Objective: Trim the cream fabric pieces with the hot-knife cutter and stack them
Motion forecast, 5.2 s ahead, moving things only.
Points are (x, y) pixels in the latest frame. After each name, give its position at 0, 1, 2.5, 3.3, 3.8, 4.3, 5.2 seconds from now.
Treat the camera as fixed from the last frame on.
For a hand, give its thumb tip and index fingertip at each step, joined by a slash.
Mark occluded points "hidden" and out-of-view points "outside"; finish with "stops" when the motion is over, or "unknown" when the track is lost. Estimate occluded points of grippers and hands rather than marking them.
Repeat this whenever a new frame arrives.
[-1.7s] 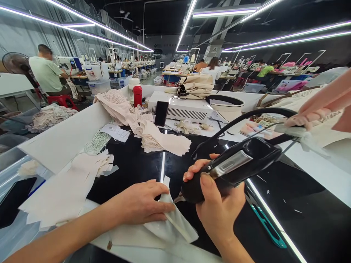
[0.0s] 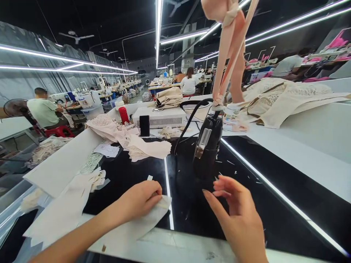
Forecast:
cream fabric piece: (140, 225) (149, 202) (144, 179) (152, 191) (153, 190) (147, 168) (152, 147)
left hand: (159, 195)/(159, 199) (142, 178)/(138, 185) (125, 185)/(131, 186) (133, 211)/(138, 187) (138, 207)/(141, 205) (130, 161)/(127, 165) (130, 147)/(136, 145)
right hand: (201, 185)/(209, 174) (148, 188)/(149, 193) (160, 176)/(157, 180) (174, 192)/(164, 196) unknown

